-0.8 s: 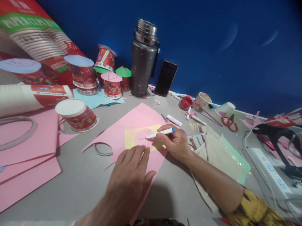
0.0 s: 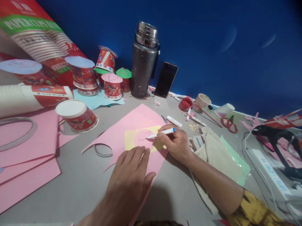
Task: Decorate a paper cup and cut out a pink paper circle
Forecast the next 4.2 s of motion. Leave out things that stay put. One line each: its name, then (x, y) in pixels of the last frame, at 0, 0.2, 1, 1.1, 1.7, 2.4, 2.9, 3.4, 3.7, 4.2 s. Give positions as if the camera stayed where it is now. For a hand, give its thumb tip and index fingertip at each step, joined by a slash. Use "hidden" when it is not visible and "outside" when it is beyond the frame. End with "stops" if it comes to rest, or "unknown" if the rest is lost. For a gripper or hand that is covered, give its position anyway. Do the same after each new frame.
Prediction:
white marker with blue end: (161, 133) (164, 131) (164, 132) (161, 133) (165, 131) (162, 130) (160, 131) (166, 126) (175, 121) (177, 116)
right hand: (159, 133)/(158, 135) (161, 132)/(160, 134) (161, 131)/(160, 134) (161, 131)/(160, 134) (163, 130)/(162, 132) (159, 130)/(158, 130) (158, 131)/(157, 130) (164, 126)/(163, 126) (175, 119)/(173, 119) (178, 117)/(176, 117)

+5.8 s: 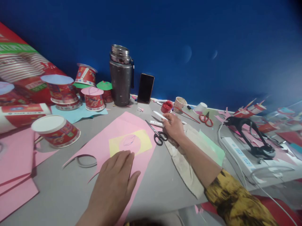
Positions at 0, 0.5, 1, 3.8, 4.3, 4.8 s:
all-white pen with dark tip: (162, 117) (147, 131) (145, 130) (180, 98) stops
right hand: (164, 119)/(162, 116) (149, 134)/(146, 130) (147, 131)/(145, 129) (178, 96)/(176, 100) (178, 98)/(175, 100) (181, 92)/(181, 97)

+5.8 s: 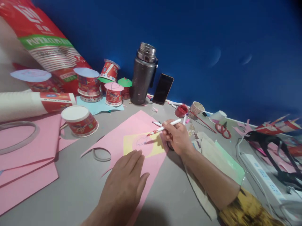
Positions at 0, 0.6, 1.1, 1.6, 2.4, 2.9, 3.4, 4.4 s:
all-white pen with dark tip: (164, 127) (195, 109) (193, 108) (200, 107) (156, 137) stops
left hand: (143, 170)/(144, 158) (145, 171)/(146, 157) (145, 172)/(145, 157) (146, 171)/(145, 158) (143, 168)/(144, 160) (143, 167)/(144, 160) (142, 167)/(146, 164) (143, 166)/(145, 166)
right hand: (164, 119)/(165, 126) (191, 104)/(190, 110) (189, 106)/(189, 108) (200, 100)/(197, 105) (151, 138)/(153, 140) (149, 140)/(152, 141) stops

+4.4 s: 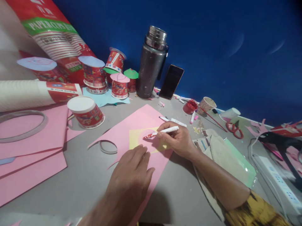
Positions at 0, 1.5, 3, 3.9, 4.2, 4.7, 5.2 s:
all-white pen with dark tip: (162, 132) (165, 131) (163, 133) (163, 133) (166, 131) (166, 132) (169, 129)
left hand: (150, 161)/(152, 162) (150, 163)/(152, 155) stops
right hand: (156, 134)/(158, 135) (160, 132)/(161, 135) (158, 135)/(159, 137) (159, 135)/(160, 137) (161, 134)/(162, 136) (161, 133)/(162, 136) (164, 130)/(165, 133)

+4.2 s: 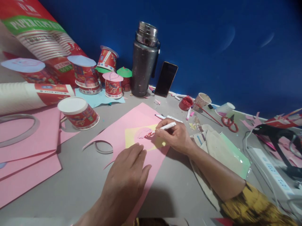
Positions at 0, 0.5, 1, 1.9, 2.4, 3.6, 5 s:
all-white pen with dark tip: (161, 129) (161, 129) (164, 127) (163, 129) (160, 129) (166, 123) (158, 133)
right hand: (156, 131)/(157, 133) (156, 130)/(158, 133) (159, 127)/(160, 131) (157, 130)/(158, 133) (157, 130)/(157, 133) (161, 123)/(162, 126) (155, 133)/(155, 134)

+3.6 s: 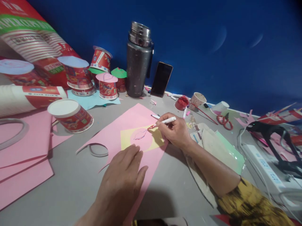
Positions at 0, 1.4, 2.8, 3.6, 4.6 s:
all-white pen with dark tip: (162, 123) (154, 133) (153, 132) (152, 132) (154, 130)
right hand: (157, 124)/(158, 127) (151, 134)/(150, 135) (149, 132)/(150, 135) (149, 133)/(149, 135) (150, 131)/(151, 134)

